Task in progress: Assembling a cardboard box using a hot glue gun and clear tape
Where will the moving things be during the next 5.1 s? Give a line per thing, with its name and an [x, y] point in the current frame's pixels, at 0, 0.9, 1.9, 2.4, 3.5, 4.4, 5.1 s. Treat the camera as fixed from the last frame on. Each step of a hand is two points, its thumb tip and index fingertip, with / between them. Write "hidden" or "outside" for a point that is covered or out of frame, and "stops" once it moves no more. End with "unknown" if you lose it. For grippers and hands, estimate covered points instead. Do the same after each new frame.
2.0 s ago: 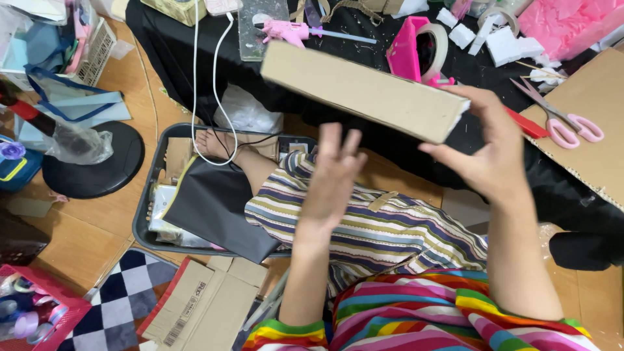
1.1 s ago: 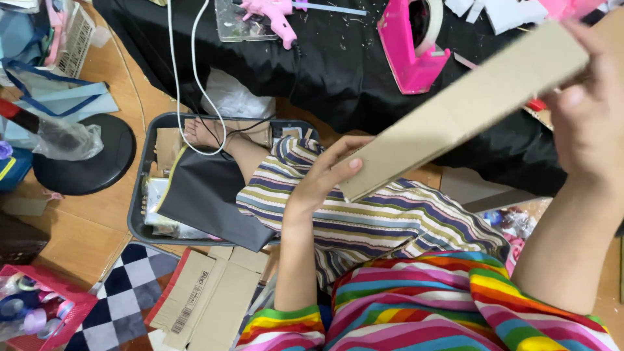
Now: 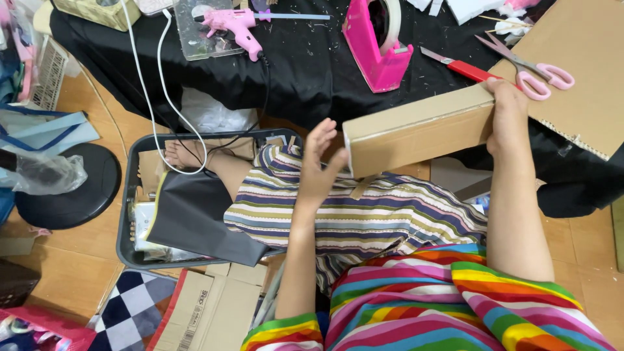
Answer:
long cardboard box filled with white foam: [419, 131] [510, 91] [441, 112] [422, 115] [419, 120] [310, 113] [327, 129]
left hand: [346, 151]/[329, 122] [232, 256]/[326, 159] [316, 156]/[292, 131] [291, 147]/[302, 141] [267, 144]/[287, 166] [333, 149]/[267, 124] [307, 152]/[289, 108]
right hand: [489, 81]/[492, 93] [488, 94]/[444, 91] [471, 81]/[442, 80] [461, 83]/[443, 84] [469, 86]/[452, 92] [370, 146]/[372, 133] [321, 180]/[363, 97]

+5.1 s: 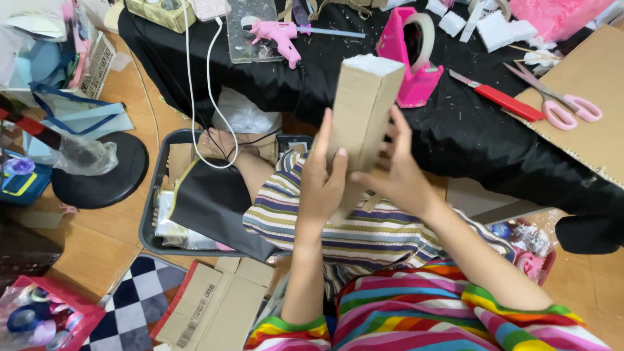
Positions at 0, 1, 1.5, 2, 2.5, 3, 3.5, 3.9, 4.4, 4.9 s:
long cardboard box filled with white foam: [359, 132] [293, 141] [325, 147] [329, 148] [358, 163] [378, 150] [383, 153] [380, 152] [382, 145] [395, 145]
pink tape dispenser: [411, 56] [411, 56] [411, 56] [408, 63] [411, 63] [421, 67] [399, 65] [387, 100] [402, 61] [406, 60]
left hand: [339, 150]/[327, 109] [330, 163]/[333, 122] [358, 160]/[366, 143] [358, 160]/[372, 142] [386, 174]/[404, 156] [402, 163]/[420, 137] [414, 168]/[424, 139] [412, 166]/[425, 136] [413, 154]/[417, 118] [426, 156]/[425, 93]
right hand: [348, 178]/[395, 107] [443, 65]/[444, 69] [428, 62]/[436, 74] [429, 59]/[432, 72] [436, 59]/[446, 70] [441, 64]/[449, 78] [454, 87]/[453, 89] [447, 68]/[445, 74] [454, 73]/[447, 84] [464, 86]/[472, 93]

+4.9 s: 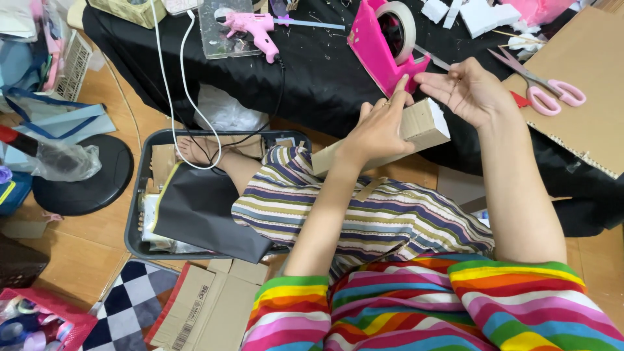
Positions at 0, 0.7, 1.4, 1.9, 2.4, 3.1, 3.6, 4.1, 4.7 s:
long cardboard box filled with white foam: [380, 137] [322, 128] [317, 168] [314, 164] [314, 165] [312, 164] [307, 156] [304, 150] [336, 173]
strip of clear tape: [437, 61] [422, 83] [434, 63] [382, 126] [375, 130] [373, 129] [374, 133] [363, 127] [395, 158]
left hand: [412, 146]/[409, 81] [353, 143]/[337, 101] [353, 174]/[362, 147] [359, 174]/[356, 132] [361, 165]/[373, 126] [360, 165]/[370, 130] [350, 161]/[357, 116] [344, 157]/[348, 110] [371, 174]/[360, 112]
right hand: [449, 72]/[457, 79] [422, 98]/[420, 100] [430, 75]/[433, 76] [394, 133]/[390, 131] [383, 138]/[385, 142] [379, 134]/[382, 140] [381, 146]/[389, 123] [368, 137]/[387, 119] [397, 169]/[429, 74]

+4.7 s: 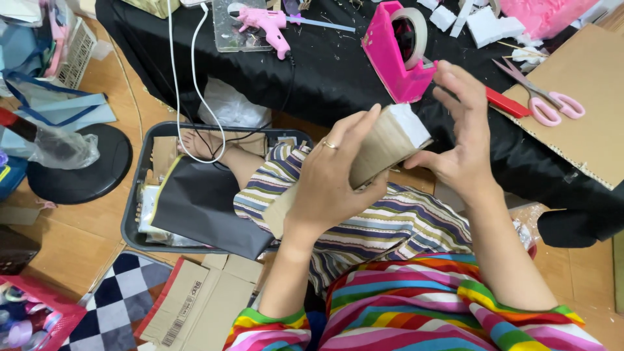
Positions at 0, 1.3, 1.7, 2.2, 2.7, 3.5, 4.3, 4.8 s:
long cardboard box filled with white foam: [349, 168] [322, 149] [321, 164] [319, 170] [307, 177] [309, 176] [312, 174] [314, 170]
strip of clear tape: [408, 156] [398, 143] [399, 140] [412, 133] hidden hidden hidden hidden
left hand: [382, 171]/[377, 109] [379, 149]/[355, 101] [385, 154]/[369, 109] [379, 168]/[362, 113] [367, 167]/[356, 116] [363, 165]/[348, 115] [364, 164]/[352, 117] [373, 161]/[327, 106]
right hand: [408, 166]/[445, 76] [411, 149]/[424, 108] [386, 149]/[402, 134] [441, 112]/[437, 122] [482, 104]/[472, 121] [480, 105]/[469, 117] [432, 135]/[424, 122] [414, 137]/[413, 136]

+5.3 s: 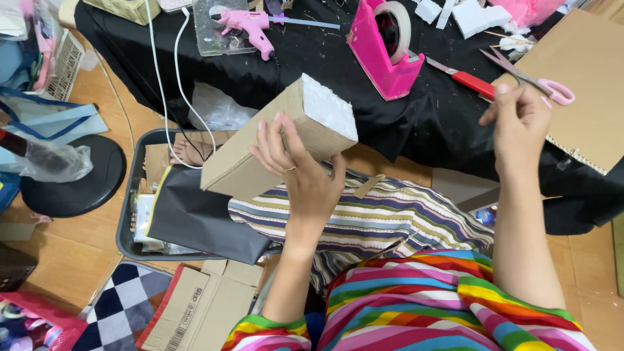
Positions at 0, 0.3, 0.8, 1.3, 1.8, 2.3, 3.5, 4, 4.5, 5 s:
long cardboard box filled with white foam: [280, 138] [301, 132] [302, 135] [305, 154] [302, 179] [298, 182] [298, 183] [299, 182] [301, 184] [310, 183]
strip of clear tape: hidden hidden hidden hidden hidden hidden [433, 63] [421, 82] [423, 81] [428, 65]
left hand: [326, 152]/[286, 123] [348, 150]/[310, 120] [352, 150]/[326, 122] [364, 165]/[348, 125] [363, 176]/[352, 129] [359, 172]/[344, 128] [359, 173]/[345, 130] [355, 176]/[346, 128] [359, 180]/[342, 121] [374, 178]/[350, 123]
right hand: [504, 82]/[497, 114] [514, 87]/[510, 96] [483, 98]/[488, 106] [470, 83]/[467, 128] [416, 46]/[418, 62] [421, 42]/[425, 39] [446, 71]/[453, 77] [422, 99]/[420, 105] [424, 100]/[429, 97] [417, 85]/[424, 82]

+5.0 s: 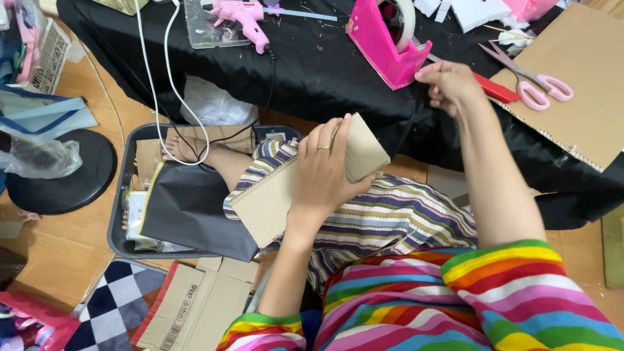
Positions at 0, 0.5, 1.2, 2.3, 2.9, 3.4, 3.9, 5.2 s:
long cardboard box filled with white foam: [308, 179] [307, 182] [311, 178] [307, 182] [299, 179] [299, 177] [295, 178] [320, 175]
strip of clear tape: [427, 59] [401, 79] [357, 115] [351, 120] [346, 128] [344, 126] [340, 126] [384, 134]
left hand: [372, 174]/[349, 117] [372, 175]/[345, 118] [366, 166]/[338, 107] [359, 166]/[338, 110] [351, 161]/[315, 105] [350, 157]/[311, 104] [348, 159]/[311, 107] [380, 185]/[365, 117]
right hand: [416, 79]/[423, 76] [433, 82]/[433, 83] [371, 125]/[371, 126] [361, 129]/[360, 128] [371, 147]/[370, 120] [367, 147]/[371, 128] [364, 146]/[365, 129] [380, 162]/[385, 92]

